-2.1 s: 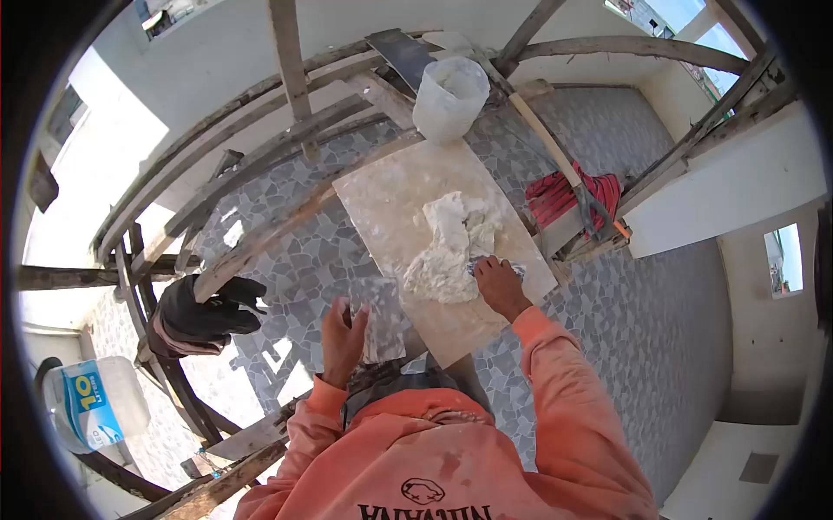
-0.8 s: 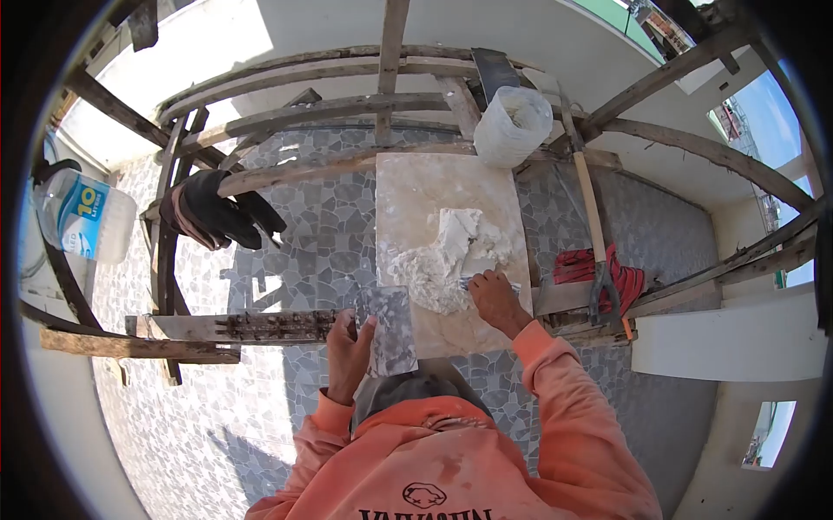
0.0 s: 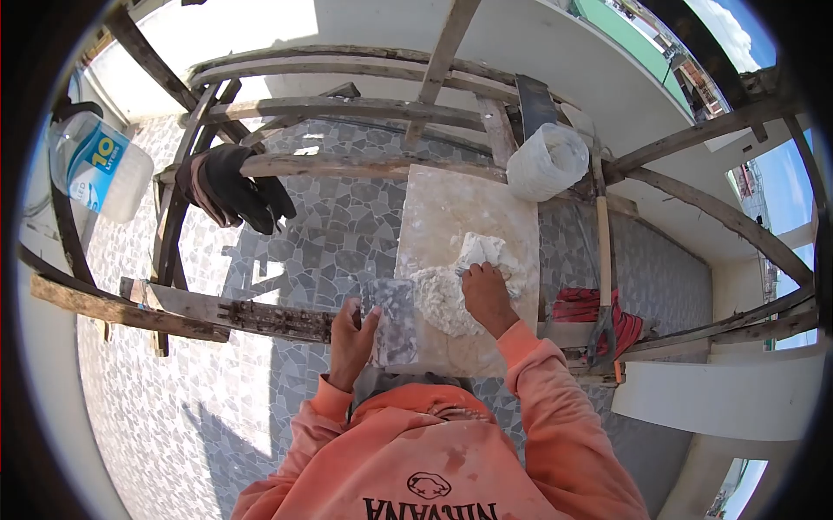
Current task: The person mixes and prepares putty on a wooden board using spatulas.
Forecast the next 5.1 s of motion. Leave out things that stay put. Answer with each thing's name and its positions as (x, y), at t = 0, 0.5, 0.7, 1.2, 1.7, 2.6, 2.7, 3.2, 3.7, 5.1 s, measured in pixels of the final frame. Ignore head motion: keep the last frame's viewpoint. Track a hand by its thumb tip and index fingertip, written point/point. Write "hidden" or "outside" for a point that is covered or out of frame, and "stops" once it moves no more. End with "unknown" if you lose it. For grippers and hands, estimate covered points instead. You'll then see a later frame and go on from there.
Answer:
large mottled metal spatula: (388, 320) (382, 321) (382, 323) (383, 329) (385, 332) (390, 335) (389, 337) (388, 334) (384, 336) (398, 341)
small shiny metal spatula: (478, 270) (470, 278) (467, 289) (482, 296) (480, 319) (498, 287) (504, 274) (491, 284) (487, 298) (518, 286)
left hand: (379, 310)/(367, 315) (372, 313)/(361, 315) (371, 313)/(361, 314) (373, 319)/(362, 320) (374, 324)/(361, 327) (378, 323)/(365, 331) (377, 325)/(364, 333) (377, 324)/(363, 328) (373, 327)/(360, 329) (386, 327)/(370, 336)
right hand: (471, 290)/(471, 281) (465, 296)/(463, 290) (471, 308)/(467, 302) (480, 317)/(474, 307) (477, 339)/(474, 330) (497, 303)/(493, 294) (502, 289)/(500, 280) (491, 302)/(486, 293) (483, 317)/(480, 308) (514, 302)/(512, 291)

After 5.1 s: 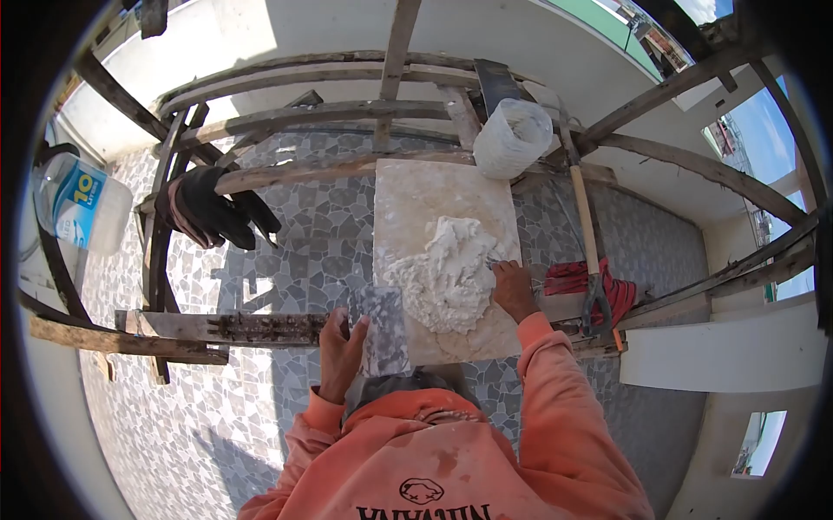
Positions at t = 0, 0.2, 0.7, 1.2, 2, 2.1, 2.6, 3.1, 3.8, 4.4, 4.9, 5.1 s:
large mottled metal spatula: (379, 330) (377, 331) (378, 331) (375, 330) (369, 329) (371, 329) (366, 331) (356, 336) (353, 368) (354, 342) (353, 344) (355, 338)
small shiny metal spatula: (498, 264) (498, 265) (496, 247) (471, 267) (459, 256) (458, 239) (435, 260) (406, 208) (402, 256) (454, 285) (445, 288) (448, 303)
left hand: (365, 318)/(351, 329) (364, 320)/(351, 328) (366, 322)/(353, 323) (361, 320)/(350, 323) (356, 320)/(345, 325) (356, 320)/(346, 325) (350, 321)/(343, 326) (341, 330)/(333, 334) (337, 369)/(331, 378) (338, 336)/(335, 340) (336, 338)/(332, 340) (339, 329)/(331, 335)
right hand: (497, 281)/(494, 270) (501, 280)/(495, 270) (497, 263)/(490, 251) (474, 282)/(467, 274) (460, 269)/(454, 261) (457, 258)/(452, 250) (429, 274)/(426, 269) (420, 199)/(409, 195) (408, 250)/(397, 256) (472, 293)/(457, 282) (458, 307)/(448, 296) (449, 320)/(438, 308)

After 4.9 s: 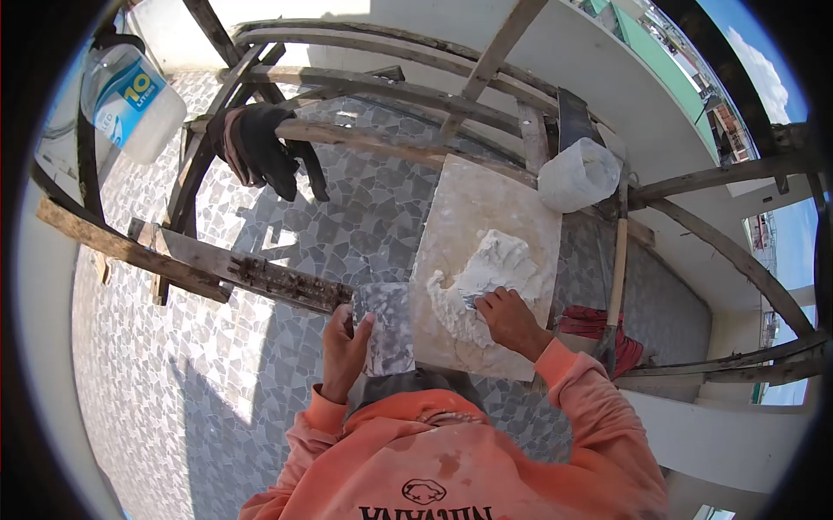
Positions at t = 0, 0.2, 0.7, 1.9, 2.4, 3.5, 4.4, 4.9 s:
large mottled metal spatula: (384, 328) (388, 322) (407, 315) (416, 307) (407, 306) stops
small shiny metal spatula: (483, 299) (481, 314) (505, 272) (494, 262) (491, 286) (488, 280) (501, 282) (518, 258)
left hand: (370, 317)/(364, 317) (376, 309)/(364, 312) (396, 302)/(382, 304) (408, 294)/(394, 295) (398, 289)/(382, 295) stops
right hand: (489, 321)/(484, 307) (476, 330)/(470, 316) (506, 290)/(504, 279) (483, 282)/(481, 277) (485, 304)/(484, 300) (484, 294)/(480, 288) (502, 294)/(497, 289) (517, 273)/(517, 262)

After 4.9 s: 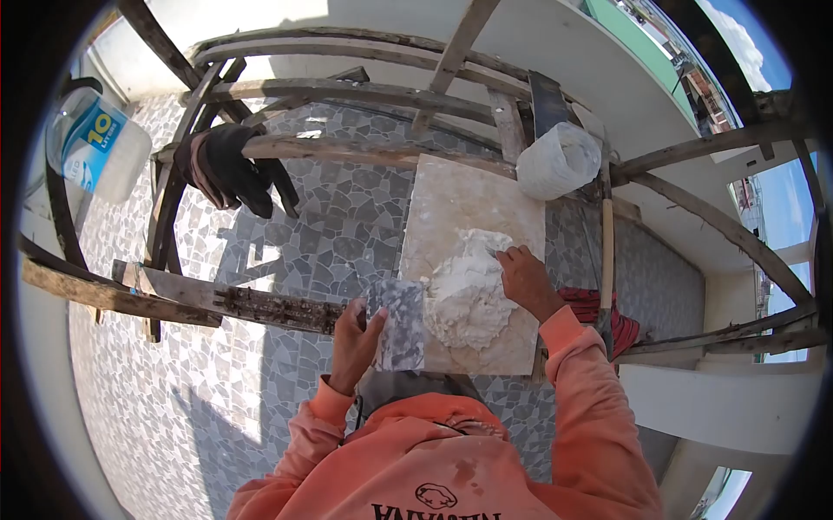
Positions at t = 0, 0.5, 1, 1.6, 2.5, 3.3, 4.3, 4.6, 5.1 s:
small shiny metal spatula: (504, 256) (480, 241) (465, 260) (478, 282) (512, 252) (508, 239) (489, 253) (488, 270) (474, 262)
right hand: (504, 272)/(503, 261) (483, 263)/(482, 257) (473, 280)/(468, 272) (476, 299)/(473, 292) (512, 276)/(507, 265) (505, 256)/(504, 248) (491, 274)/(482, 264) (493, 285)/(484, 280) (478, 279)/(470, 272)

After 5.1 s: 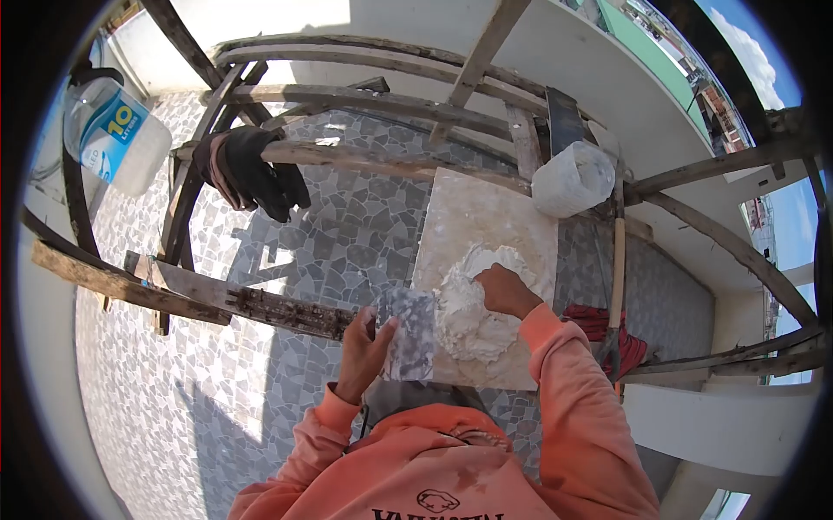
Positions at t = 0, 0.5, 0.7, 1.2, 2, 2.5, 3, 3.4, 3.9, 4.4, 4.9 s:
large mottled metal spatula: (406, 334) (401, 335) (400, 336) (407, 336) (422, 333) (430, 332) (430, 336) (429, 338) (427, 338) (418, 343) (470, 406)
small shiny metal spatula: (485, 277) (489, 291) (515, 254) (508, 286) (533, 309) (530, 315) (545, 298) (537, 285) (524, 279) (521, 287) (539, 264)
mound of white putty: (480, 304) (475, 304) (480, 304) (482, 303) (493, 303) (502, 304) (505, 303) (505, 305) (497, 302) (495, 305) (518, 314)
left hand: (394, 321)/(384, 323) (389, 323)/(380, 326) (388, 324)/(377, 327) (396, 324)/(383, 330) (411, 321)/(396, 323) (418, 319)/(402, 325) (420, 323)/(404, 330) (418, 326)/(400, 333) (418, 324)/(404, 330) (403, 334)/(391, 338) (453, 406)/(445, 414)
right hand: (489, 293)/(481, 286) (502, 301)/(487, 295) (522, 271)/(513, 261) (509, 301)/(499, 290) (535, 328)/(530, 311) (532, 331)/(527, 316) (551, 314)/(542, 300) (546, 301)/(538, 289) (533, 296)/(524, 288) (536, 301)/(525, 295) (549, 273)/(537, 268)

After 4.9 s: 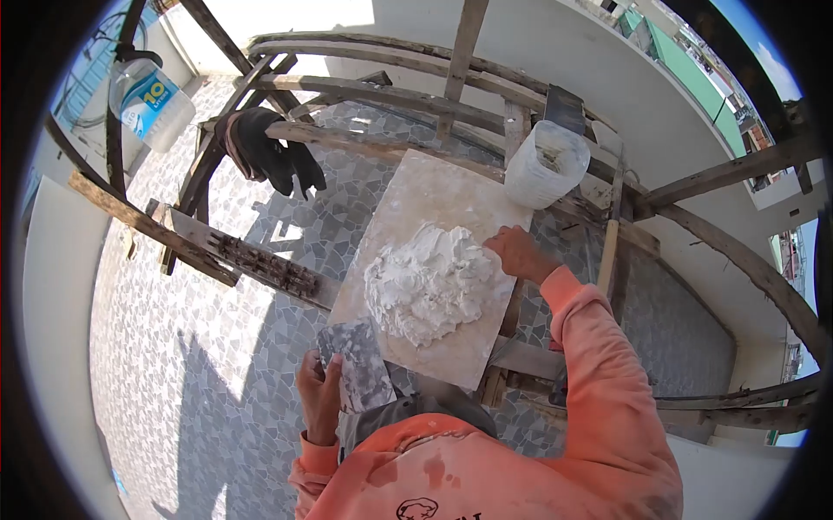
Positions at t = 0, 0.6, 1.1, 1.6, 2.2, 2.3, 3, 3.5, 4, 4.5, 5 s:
large mottled metal spatula: (357, 365) (358, 376) (361, 367) (366, 366) (374, 359) (378, 357) (380, 354) (372, 327) (454, 280) (423, 267) (445, 282)
small shiny metal spatula: (489, 247) (468, 263) (480, 244) (471, 228) (474, 276) (492, 264) (530, 279) (492, 286) (468, 276) (502, 329) (456, 314)
left hand: (336, 357)/(330, 364) (336, 371)/(331, 374) (341, 361)/(333, 366) (346, 358)/(336, 363) (355, 353)/(345, 360) (359, 351)/(350, 357) (363, 345)/(358, 344) (356, 320)/(346, 321) (455, 280)/(445, 269) (422, 273)/(413, 262) (441, 289)/(431, 277)
right hand: (500, 258)/(487, 252) (486, 275)/(474, 271) (494, 252)/(486, 247) (482, 240)/(469, 232) (489, 288)/(475, 277) (501, 280)/(488, 265) (541, 272)/(542, 266) (490, 280)/(491, 277) (467, 281)/(472, 286) (511, 328)/(512, 330) (466, 314)/(463, 312)

